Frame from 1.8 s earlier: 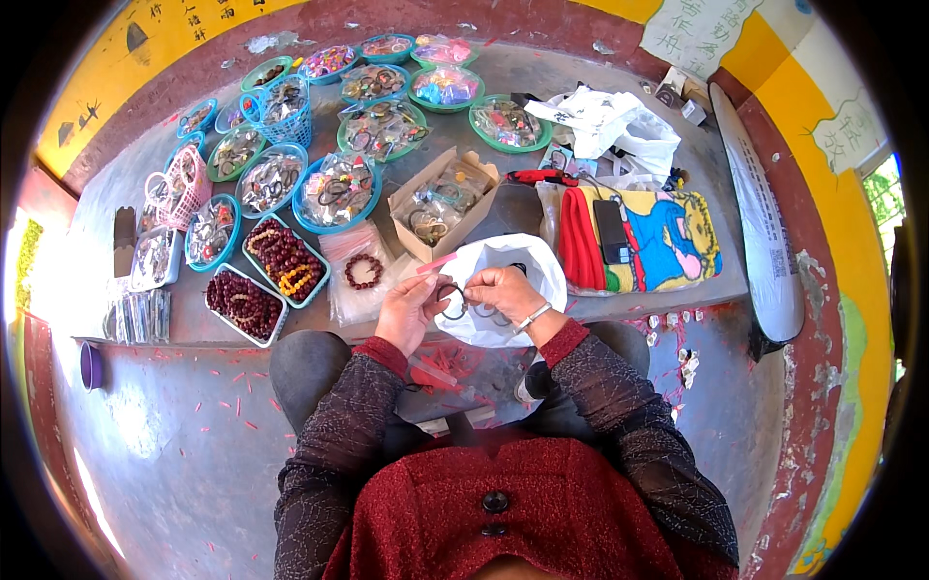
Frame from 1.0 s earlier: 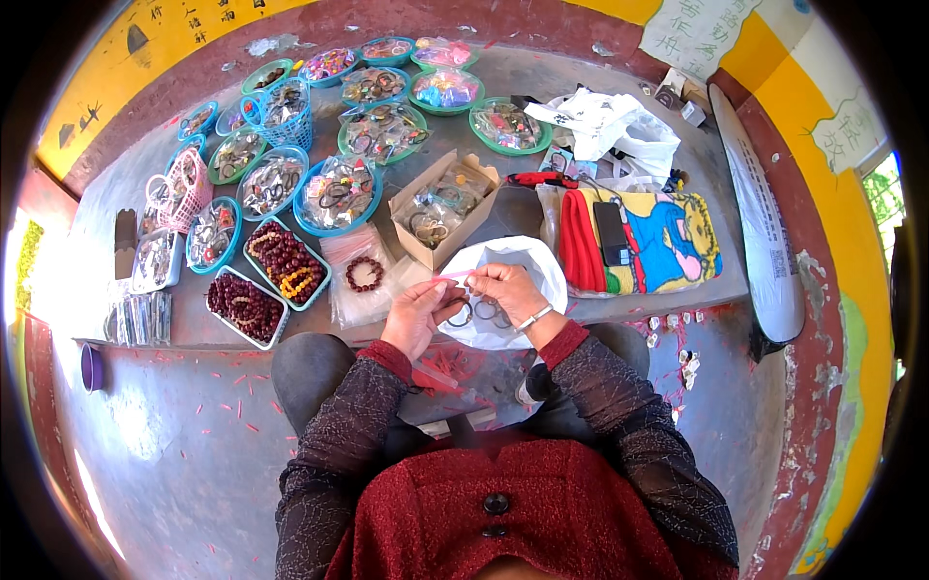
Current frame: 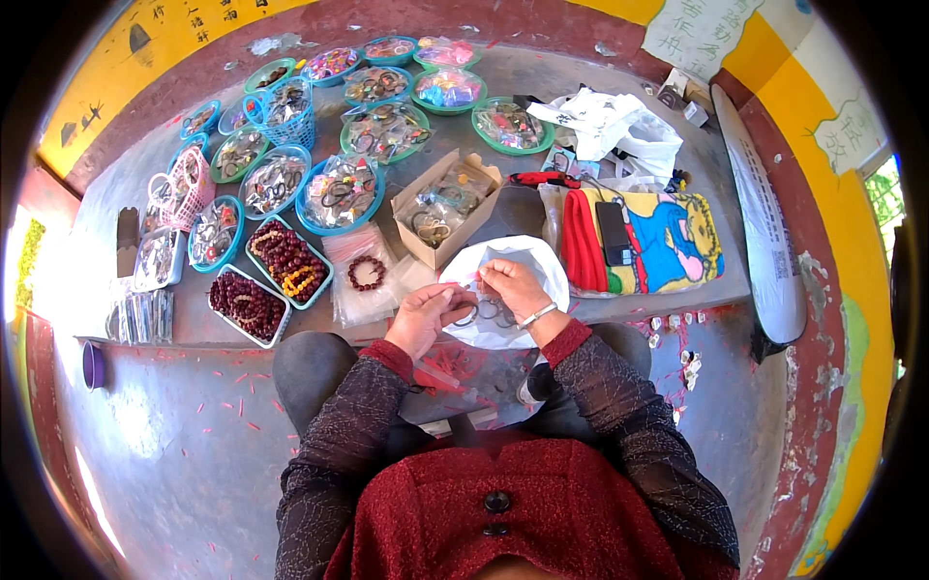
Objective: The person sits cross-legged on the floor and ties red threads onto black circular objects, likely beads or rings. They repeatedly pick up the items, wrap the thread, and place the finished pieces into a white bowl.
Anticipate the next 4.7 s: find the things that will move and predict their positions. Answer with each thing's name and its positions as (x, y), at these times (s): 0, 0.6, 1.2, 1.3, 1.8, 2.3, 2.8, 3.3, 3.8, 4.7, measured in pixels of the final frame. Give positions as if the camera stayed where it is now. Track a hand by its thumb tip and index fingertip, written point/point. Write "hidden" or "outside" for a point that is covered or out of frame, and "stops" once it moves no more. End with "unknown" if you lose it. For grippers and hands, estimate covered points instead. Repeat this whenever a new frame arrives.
small clear plastic pouch: (462, 290) (423, 291) (421, 296) (421, 297) (418, 297) (418, 298) (422, 297) (435, 297) (439, 303) (453, 310)
thin red strip: (464, 280) hidden hidden hidden (421, 305) (420, 308) (474, 294) (475, 291) (540, 278) hidden
left hand: (448, 291)/(463, 289) (459, 301)/(470, 297) (460, 313)/(466, 303) (459, 314)/(467, 306) (458, 313)/(464, 306) (459, 318)/(465, 312) (461, 310)/(465, 302) (459, 303)/(467, 300) (440, 290)/(455, 292) (447, 296)/(465, 297)
right hand: (482, 269)/(475, 278) (468, 297)/(465, 293) (470, 306)/(470, 303) (469, 307)/(472, 305) (469, 307)/(473, 306) (470, 309)/(473, 308) (470, 299)/(471, 296) (472, 294)/(475, 291) (546, 270)/(545, 273) (709, 291)/(703, 288)

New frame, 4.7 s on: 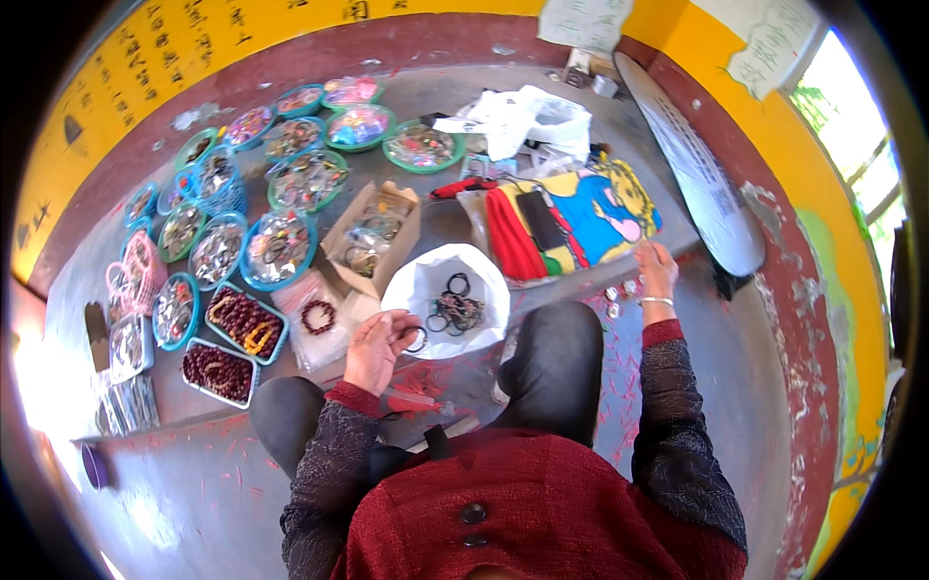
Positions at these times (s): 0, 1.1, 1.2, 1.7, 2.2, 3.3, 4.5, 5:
small clear plastic pouch: (395, 328) (411, 323) (413, 324) (412, 327) (414, 327) (411, 323) (429, 324) (434, 308)
left hand: (386, 317)/(403, 314) (396, 318)/(407, 313) (396, 319)/(408, 314) (389, 320)/(404, 309) (397, 319)/(406, 315) (391, 315)/(405, 315) (404, 328)/(410, 328) (410, 327)/(417, 327)
right hand: (646, 245)/(639, 244) (422, 311)/(415, 310) (424, 312)/(415, 310) (429, 314)/(416, 315) (428, 314)/(415, 315) (420, 309)/(422, 310) (424, 309)/(425, 312) (431, 285)/(427, 294)

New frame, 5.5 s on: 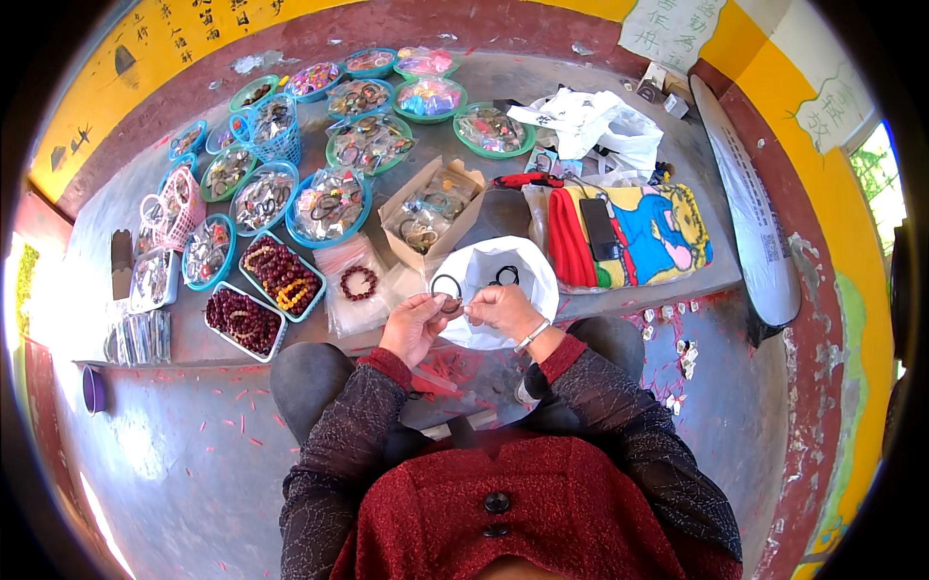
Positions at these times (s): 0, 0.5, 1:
black ring hair tie: (446, 291) (456, 299) (464, 285)
right hand: (466, 309)/(469, 314) (471, 306)/(473, 304) (481, 288)/(479, 288)

